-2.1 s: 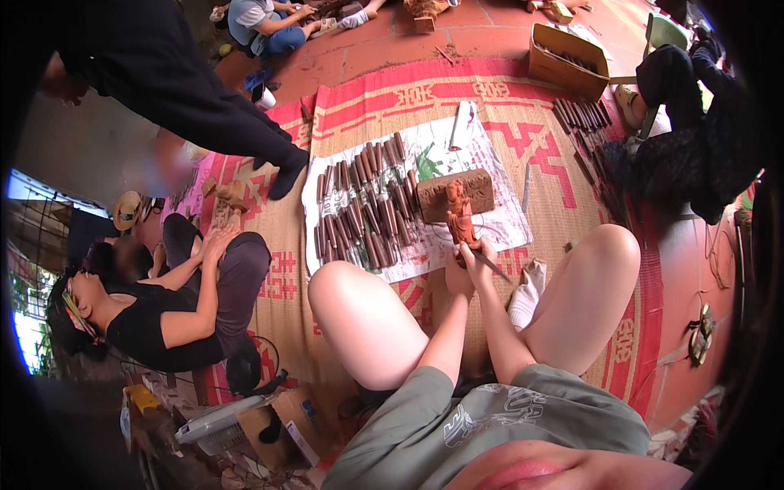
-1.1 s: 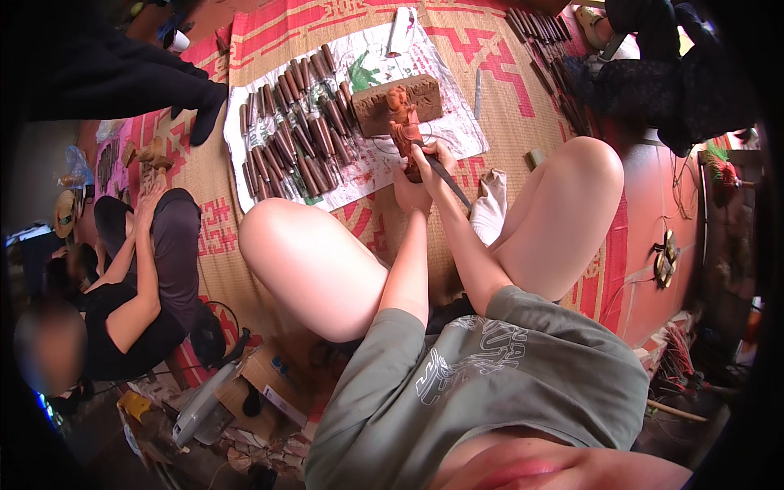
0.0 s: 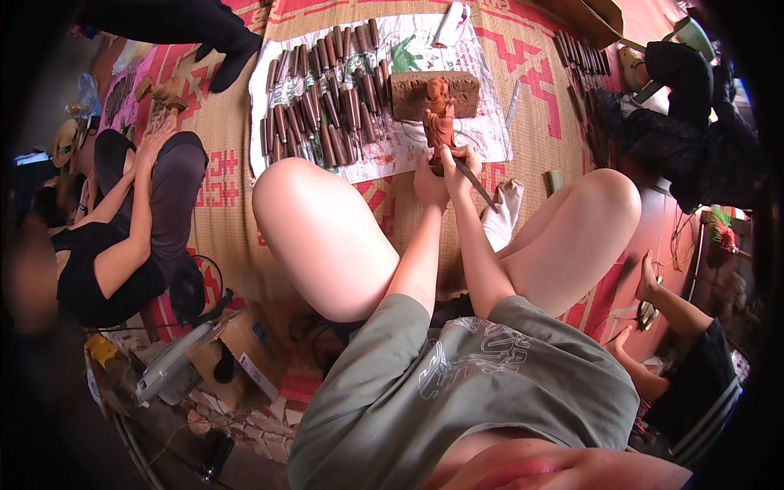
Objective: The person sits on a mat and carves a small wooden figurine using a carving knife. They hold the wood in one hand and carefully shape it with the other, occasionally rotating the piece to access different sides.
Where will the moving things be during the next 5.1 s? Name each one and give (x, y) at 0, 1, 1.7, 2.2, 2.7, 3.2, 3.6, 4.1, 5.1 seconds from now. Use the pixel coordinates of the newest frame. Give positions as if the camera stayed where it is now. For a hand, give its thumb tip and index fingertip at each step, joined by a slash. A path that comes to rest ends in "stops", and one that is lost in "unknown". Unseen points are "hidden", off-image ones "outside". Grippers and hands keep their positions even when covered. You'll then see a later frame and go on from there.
left hand: (451, 163)/(434, 159) (449, 166)/(432, 163) (443, 166)/(430, 164) (423, 154)/(426, 159) (413, 155)/(417, 156) (423, 157)/(425, 159) (419, 154)/(423, 155) (418, 158)/(425, 156) (428, 157)/(428, 159)

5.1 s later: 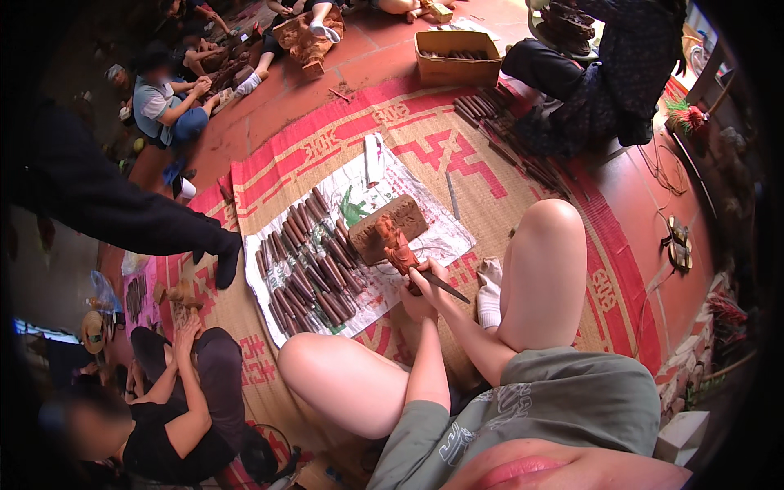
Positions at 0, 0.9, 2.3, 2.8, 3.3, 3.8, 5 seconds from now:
dark metal carving knife: (442, 284) (447, 285) (430, 284) (425, 258) (416, 263) (404, 270) (418, 284)
left hand: (412, 281)/(414, 281) (416, 281)/(419, 280) (422, 273)/(417, 276) (438, 273)/(406, 275) stops
right hand: (409, 271)/(418, 274) (415, 270)/(423, 274) (411, 282)/(420, 277) (411, 266)/(416, 260) (445, 256)/(441, 249) (423, 278)/(414, 270) (424, 285)/(418, 281)

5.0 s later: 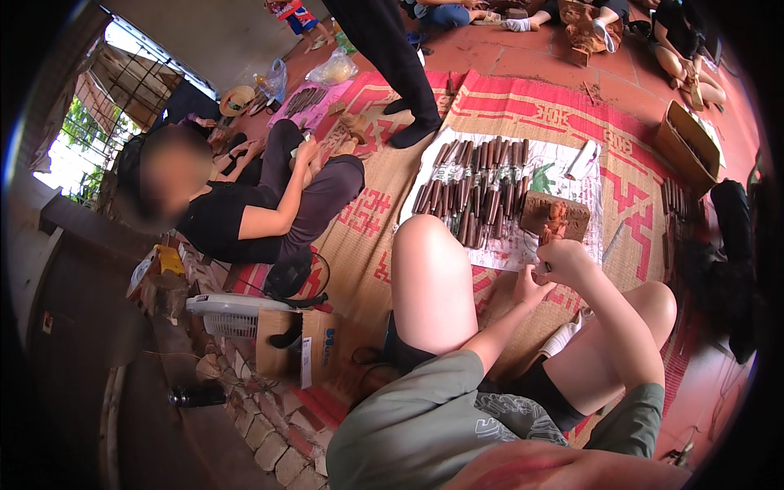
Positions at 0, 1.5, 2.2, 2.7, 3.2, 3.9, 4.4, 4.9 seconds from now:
dark metal carving knife: (546, 266) hidden (560, 236) (583, 230) (576, 263) (576, 275) (574, 270) (569, 276)
left hand: (554, 282)/(535, 267) (539, 231)/(552, 227) (542, 244)/(549, 239) (545, 265)/(526, 248) (550, 271)/(531, 258) stops
right hand: (550, 271)/(549, 264) (548, 249)/(547, 243) (550, 252)/(551, 245) (563, 237)/(567, 232) (560, 242)/(564, 249) (561, 253)/(563, 264) (569, 251)/(568, 261) (561, 255)/(561, 266)

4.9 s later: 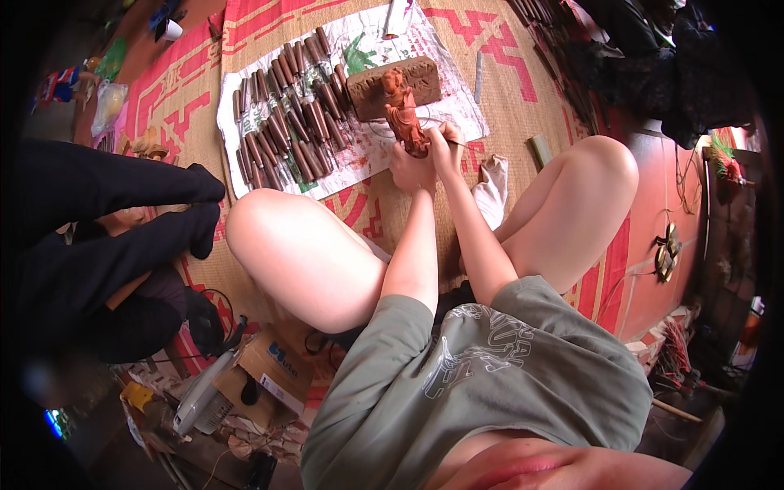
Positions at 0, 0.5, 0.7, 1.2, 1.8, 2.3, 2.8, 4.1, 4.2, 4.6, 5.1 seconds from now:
dark metal carving knife: (450, 141) (448, 149) (458, 137) (467, 126) (442, 124) (450, 122) (462, 130) (450, 159) (432, 152) (427, 165) (440, 150)
left hand: (429, 144)/(401, 145) (427, 144)/(405, 147) (429, 142)/(403, 144) (434, 142)/(407, 141) (424, 139)/(403, 141) (429, 134)/(413, 135) (425, 139)/(418, 138) (421, 143)/(406, 143) stops
right hand: (428, 124)/(435, 135) (426, 129)/(434, 141) (430, 126)/(435, 138) (433, 115)/(436, 122) (406, 126)/(413, 129) (416, 118)/(417, 119) (417, 129)/(414, 122) (422, 137)/(429, 144) (415, 140)/(423, 146) (412, 143)/(418, 148) (419, 130)/(418, 130)

